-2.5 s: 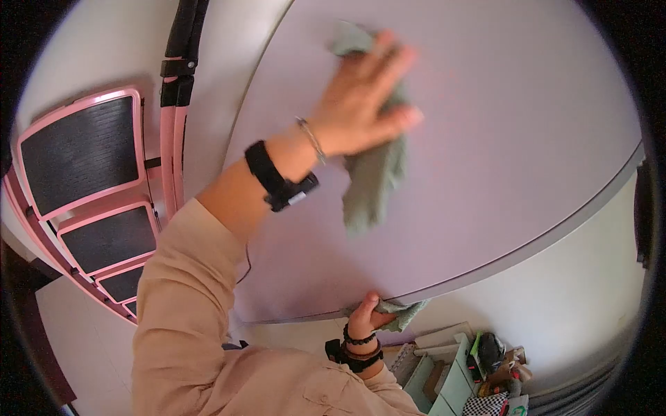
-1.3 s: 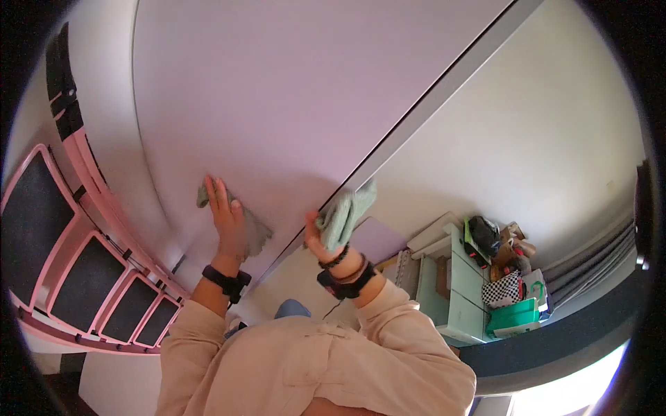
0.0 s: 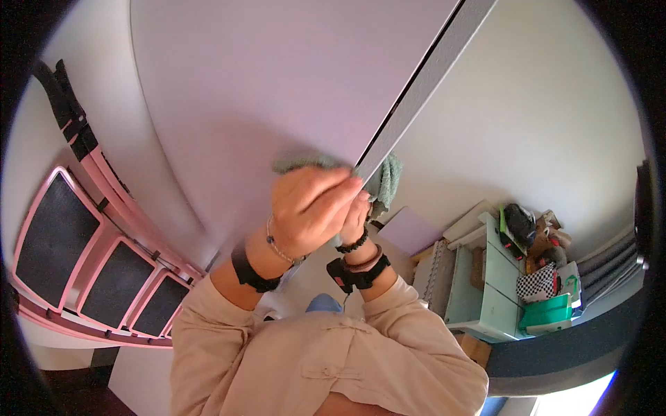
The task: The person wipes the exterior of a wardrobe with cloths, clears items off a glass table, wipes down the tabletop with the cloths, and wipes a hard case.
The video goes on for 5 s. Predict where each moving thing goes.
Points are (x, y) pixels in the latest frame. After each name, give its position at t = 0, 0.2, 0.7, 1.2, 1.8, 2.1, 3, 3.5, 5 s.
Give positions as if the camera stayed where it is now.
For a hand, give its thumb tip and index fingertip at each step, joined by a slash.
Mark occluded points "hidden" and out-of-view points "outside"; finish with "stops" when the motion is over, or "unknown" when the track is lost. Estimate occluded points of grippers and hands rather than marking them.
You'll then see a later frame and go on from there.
small gray-green cloth: (307, 164) (297, 198) (309, 242) (280, 256) (264, 254) (290, 224) (296, 287) (228, 255) (244, 255)
large light green cloth: (385, 184) (383, 180) (431, 132) (396, 155) (330, 228) (317, 266) (338, 268) (343, 249) (418, 128)
left hand: (345, 188)/(354, 185) (329, 213)/(335, 209) (317, 232)/(319, 230) (282, 233)/(277, 227) (254, 228)/(247, 221) (294, 209)/(282, 198) (276, 266)/(270, 262) (219, 244)/(201, 225) (237, 237)/(241, 225)
right hand: (362, 193)/(333, 180) (360, 191)/(328, 186) (389, 147)/(405, 98) (369, 149)/(382, 122) (307, 222)/(314, 208) (293, 263)/(303, 256) (324, 279)/(323, 271) (315, 247)/(326, 231) (392, 116)/(427, 82)

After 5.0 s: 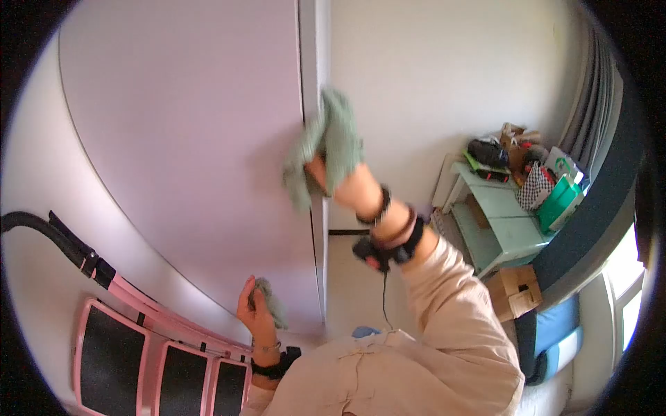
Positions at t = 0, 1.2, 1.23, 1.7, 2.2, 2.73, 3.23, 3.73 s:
small gray-green cloth: (271, 302) (310, 238) (310, 237) (296, 252) (285, 266) (320, 270) (281, 374) (249, 366)
large light green cloth: (327, 146) (322, 219) (320, 219) (325, 175) (326, 185) (333, 181) (333, 258) (340, 266)
left hand: (258, 291)/(257, 281) (320, 228)/(293, 223) (321, 228)/(292, 224) (322, 231)/(288, 229) (273, 258)/(252, 257) (402, 301)/(394, 274) (261, 368)/(253, 358) (236, 360)/(230, 348)
right hand: (308, 149)/(314, 114) (305, 222)/(303, 217) (310, 218)/(303, 214) (320, 180)/(312, 178) (322, 196)/(310, 190) (323, 205)/(312, 193) (322, 254)/(317, 244) (337, 261)/(326, 262)

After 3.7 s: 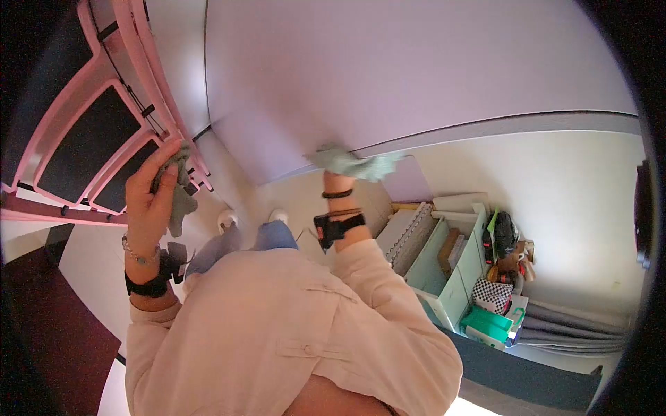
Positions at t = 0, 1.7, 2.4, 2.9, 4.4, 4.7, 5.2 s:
small gray-green cloth: (180, 190) hidden hidden hidden (305, 158) (437, 117) (428, 83)
large light green cloth: (356, 163) (398, 102) (413, 97) (402, 115) (444, 132) (394, 151) (381, 168)
left hand: (170, 168)/(178, 145) (399, 114)/(385, 73) (402, 143)/(376, 85) (407, 134)/(384, 84) (301, 142)/(307, 121) (440, 120)/(444, 100) (473, 129)/(486, 126)
right hand: (359, 158)/(349, 147) (395, 105)/(392, 94) (398, 90)/(407, 82) (406, 100)/(404, 92) (399, 124)/(397, 113) (351, 134)/(353, 129) (333, 136)/(341, 124)

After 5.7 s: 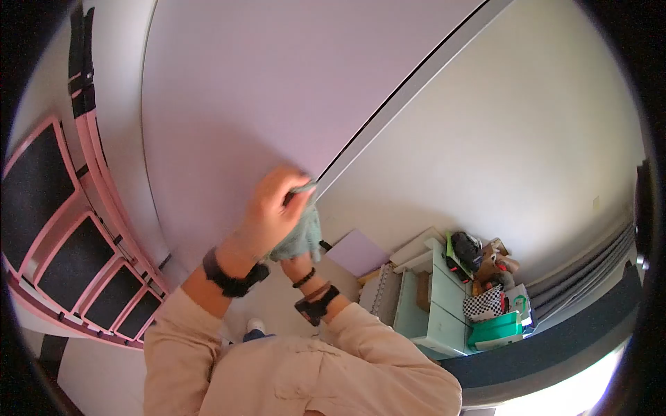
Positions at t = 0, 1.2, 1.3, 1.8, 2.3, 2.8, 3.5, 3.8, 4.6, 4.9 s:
small gray-green cloth: (302, 194) (204, 278) (202, 280) (209, 257) hidden hidden hidden hidden hidden (264, 230)
large light green cloth: (300, 237) (272, 255) (273, 255) (271, 252) (321, 188) (319, 175) (350, 145) (346, 160) (362, 260) (364, 336)
left hand: (306, 188)/(301, 178) (201, 260)/(194, 255) (191, 261)/(185, 255) (200, 242)/(193, 233) (287, 226)/(261, 201) (245, 233)/(225, 217) (227, 236)/(207, 237) (265, 221)/(233, 220) (303, 209)/(269, 197) (305, 247)/(295, 225)
right hand: (279, 242)/(285, 222) (252, 260)/(255, 248) (255, 256)/(257, 247) (239, 256)/(240, 246) (289, 195)/(290, 185) (301, 177)/(305, 168) (344, 147)/(340, 142) (352, 151)/(345, 147) (378, 257)/(368, 251) (378, 334)/(368, 328)

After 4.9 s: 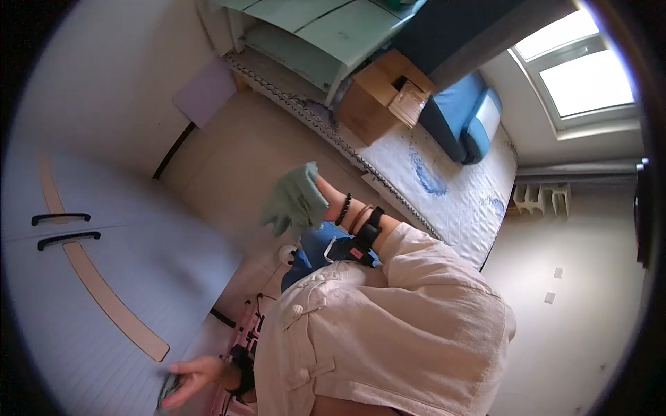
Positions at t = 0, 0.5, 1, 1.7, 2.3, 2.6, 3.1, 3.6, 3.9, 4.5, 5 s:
small gray-green cloth: (168, 388) (214, 172) (273, 59) outside stops
large light green cloth: (296, 200) (384, 117) (344, 31) (327, 9) (355, 34) (366, 61) (379, 3) hidden hidden hidden (457, 172)
black and white checkered bag: outside outside outside outside outside outside outside outside outside (468, 136) (450, 143)
left hand: (168, 363)/(159, 405) (228, 183)/(213, 169) (281, 33)/(275, 28) outside outside outside outside outside outside (467, 89)/(473, 91) (469, 104)/(473, 106)
right hand: (302, 173)/(286, 187) (410, 105)/(382, 102) (341, 52)/(334, 39) (319, 22)/(326, 13) (362, 47)/(363, 47) (383, 67)/(380, 70) outside/(395, 2) outside/(381, 2) (436, 6)/(431, 8) (495, 158)/(490, 162) (473, 167)/(468, 164)

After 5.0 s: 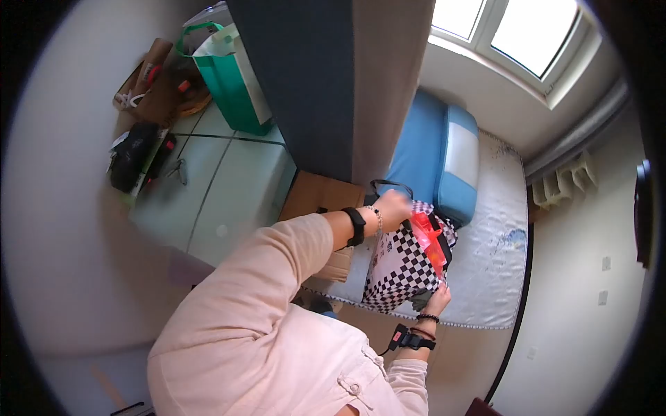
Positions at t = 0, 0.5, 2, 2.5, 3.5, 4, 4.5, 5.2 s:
small gray-green cloth: (175, 175) (175, 175) (175, 175) (175, 175) (175, 175) (175, 175) (175, 175) (177, 160)
large light green cloth: (421, 301) (381, 296) (260, 286) (434, 398) (447, 320) (409, 329) (328, 296) (224, 238)
black and white checkered bag: (409, 258) (398, 246) stops
green tote bag: (233, 81) (233, 81) (211, 176) (317, 300) (449, 272) (458, 266) stops
left hand: (399, 223)/(406, 220) (233, 67)/(228, 52) (113, 133)/(124, 131) (137, 129)/(159, 137) (482, 249)/(481, 232) (80, 353)/(64, 361) unknown
right hand: (442, 282)/(436, 279) (402, 282)/(397, 289) (267, 276)/(270, 269) (468, 410)/(462, 403) (472, 302)/(472, 302) (430, 329)/(421, 319) unknown

